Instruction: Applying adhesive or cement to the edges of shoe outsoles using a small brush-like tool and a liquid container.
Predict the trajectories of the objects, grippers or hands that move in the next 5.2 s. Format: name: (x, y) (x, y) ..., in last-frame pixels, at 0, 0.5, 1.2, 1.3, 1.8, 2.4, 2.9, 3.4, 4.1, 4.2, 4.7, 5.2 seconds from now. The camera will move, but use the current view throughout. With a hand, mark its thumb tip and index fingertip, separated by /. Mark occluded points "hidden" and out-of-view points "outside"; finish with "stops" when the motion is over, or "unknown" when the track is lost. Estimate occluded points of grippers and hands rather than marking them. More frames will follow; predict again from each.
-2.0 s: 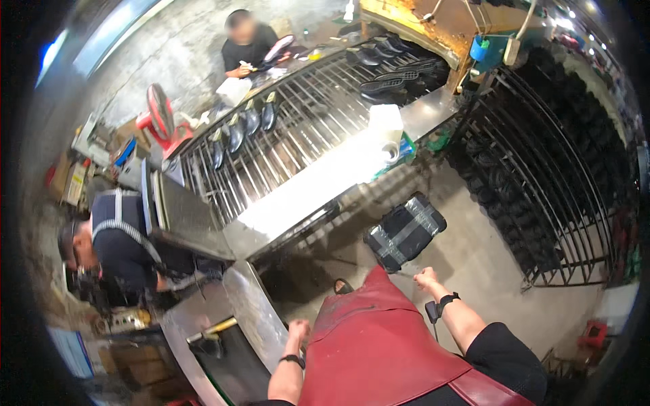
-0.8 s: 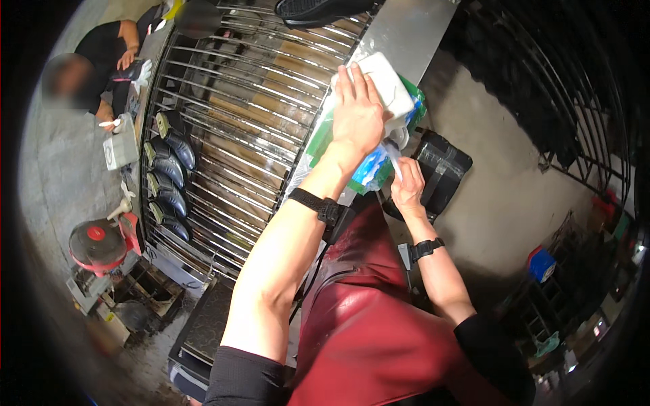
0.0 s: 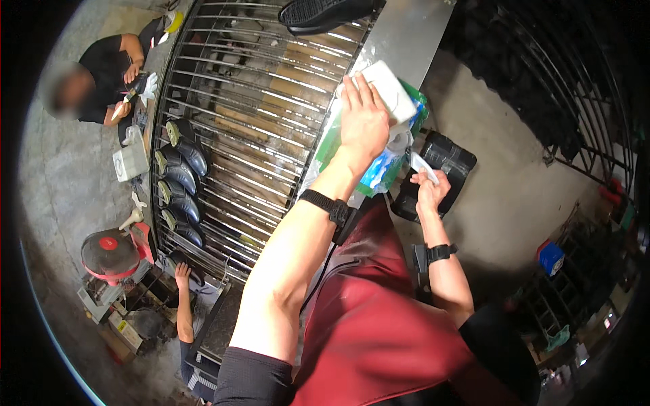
white plastic glue container: (390, 106) (387, 109) (381, 113) (377, 109) (373, 108) (373, 100) (396, 55) (280, 115) (343, 371) (378, 370) (498, 331) (523, 324)
thin flat metal blade: (424, 168) (402, 170) (393, 179) (371, 170) (340, 170) (341, 164) (340, 162) hidden hidden hidden hidden hidden
right hand: (423, 167)/(425, 171) (404, 182)/(405, 177) (399, 181)/(396, 183) (376, 173)/(372, 172) (349, 198)/(352, 191) (352, 192)/(355, 165) (350, 190)/(354, 164) (329, 191)/(328, 163) (357, 378)/(350, 366) (388, 382)/(380, 370) (493, 358)/(495, 345) (489, 387)/(488, 385)

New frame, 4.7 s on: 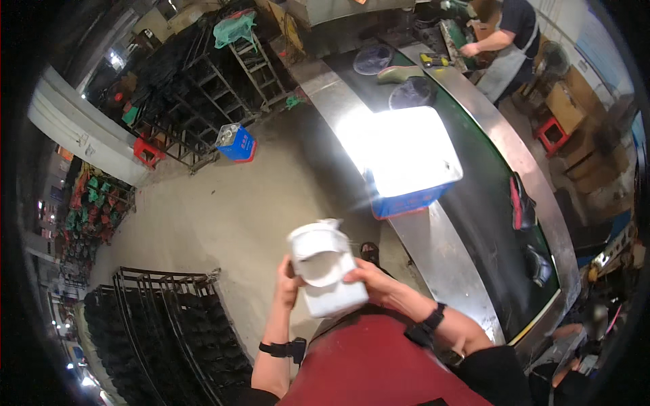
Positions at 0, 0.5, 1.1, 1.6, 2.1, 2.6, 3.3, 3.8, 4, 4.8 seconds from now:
white plastic glue container: (326, 267) (276, 187) (296, 129) (305, 132) (321, 141) (324, 141) (323, 149) (332, 156) stops
large blue metal can: (408, 165) (408, 165) (405, 173) (419, 158) (362, 119) (358, 128) (363, 134) (361, 130) stops
left hand: (307, 278)/(300, 250) (260, 187)/(257, 178) (282, 131)/(282, 129) (292, 135)/(291, 133) (315, 142)/(316, 136) (320, 142)/(318, 140) (321, 150)/(320, 149) (329, 157)/(328, 158) (329, 158)/(329, 160) (332, 156)/(332, 155)
right hand: (345, 277)/(337, 262) (370, 118)/(372, 121) (441, 139)/(436, 149) (430, 121)/(425, 134) (345, 91)/(343, 94) (331, 103)/(332, 101) (333, 111)/(333, 110) (331, 108)/(332, 110) (328, 107)/(330, 109) (325, 105)/(328, 109)

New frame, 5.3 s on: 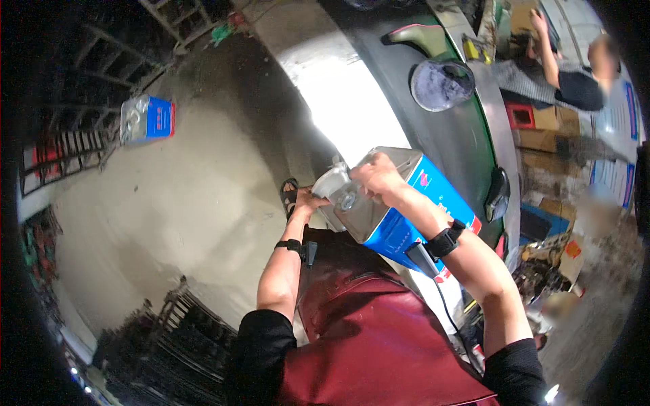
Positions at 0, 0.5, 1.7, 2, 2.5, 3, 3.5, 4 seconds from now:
white plastic glue container: (331, 186) (317, 183) (314, 183) (316, 183) (317, 180) (323, 178) stops
left hand: (331, 201)/(326, 189) (320, 203)/(316, 189) (319, 203)/(316, 186) (318, 205)/(317, 187) (317, 201)/(310, 185) (322, 201)/(319, 188) stops
right hand: (353, 167)/(361, 170) (356, 181)/(353, 173) (359, 179)/(354, 172) (361, 179)/(357, 171) (358, 176)/(359, 169) stops

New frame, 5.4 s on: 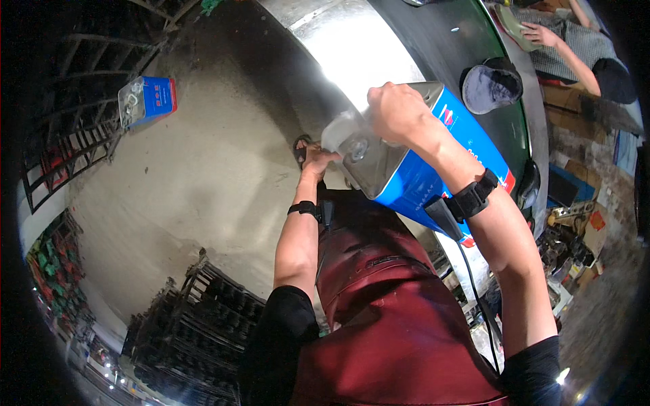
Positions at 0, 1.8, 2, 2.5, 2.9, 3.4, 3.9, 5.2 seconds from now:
right hand: (382, 115)/(381, 108) (392, 112)/(389, 106) (391, 113)/(387, 106) (395, 116)/(393, 107) (395, 116)/(391, 106) (391, 113)/(387, 106) stops

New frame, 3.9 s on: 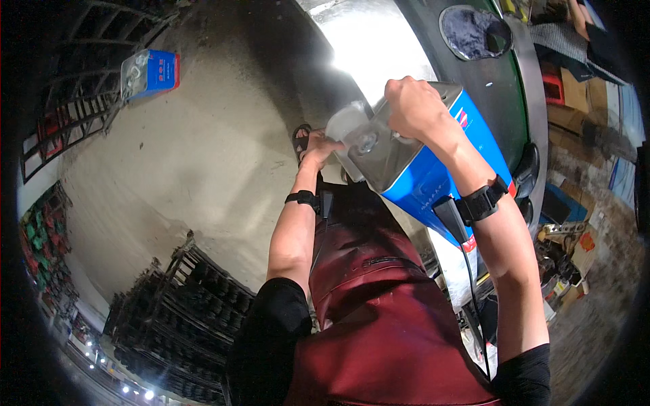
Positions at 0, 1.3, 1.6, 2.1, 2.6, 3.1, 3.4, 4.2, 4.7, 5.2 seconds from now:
large blue metal can: (431, 159) (432, 161) (434, 158) (435, 167) (430, 163) (429, 159) (431, 158) (436, 167) (434, 174) (435, 176)

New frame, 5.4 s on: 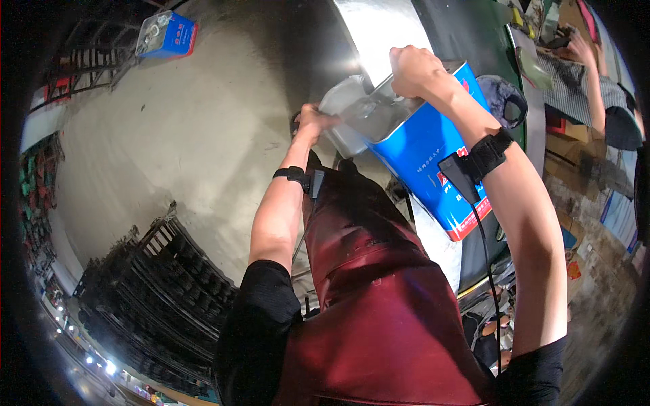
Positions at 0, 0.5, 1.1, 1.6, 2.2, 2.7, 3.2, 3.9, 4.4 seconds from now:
right hand: (409, 79)/(404, 69) (408, 78)/(401, 68) (401, 82)/(389, 68) (402, 83)/(391, 69) (400, 84)/(391, 71) (398, 80)/(386, 63) (399, 81)/(386, 67) stops

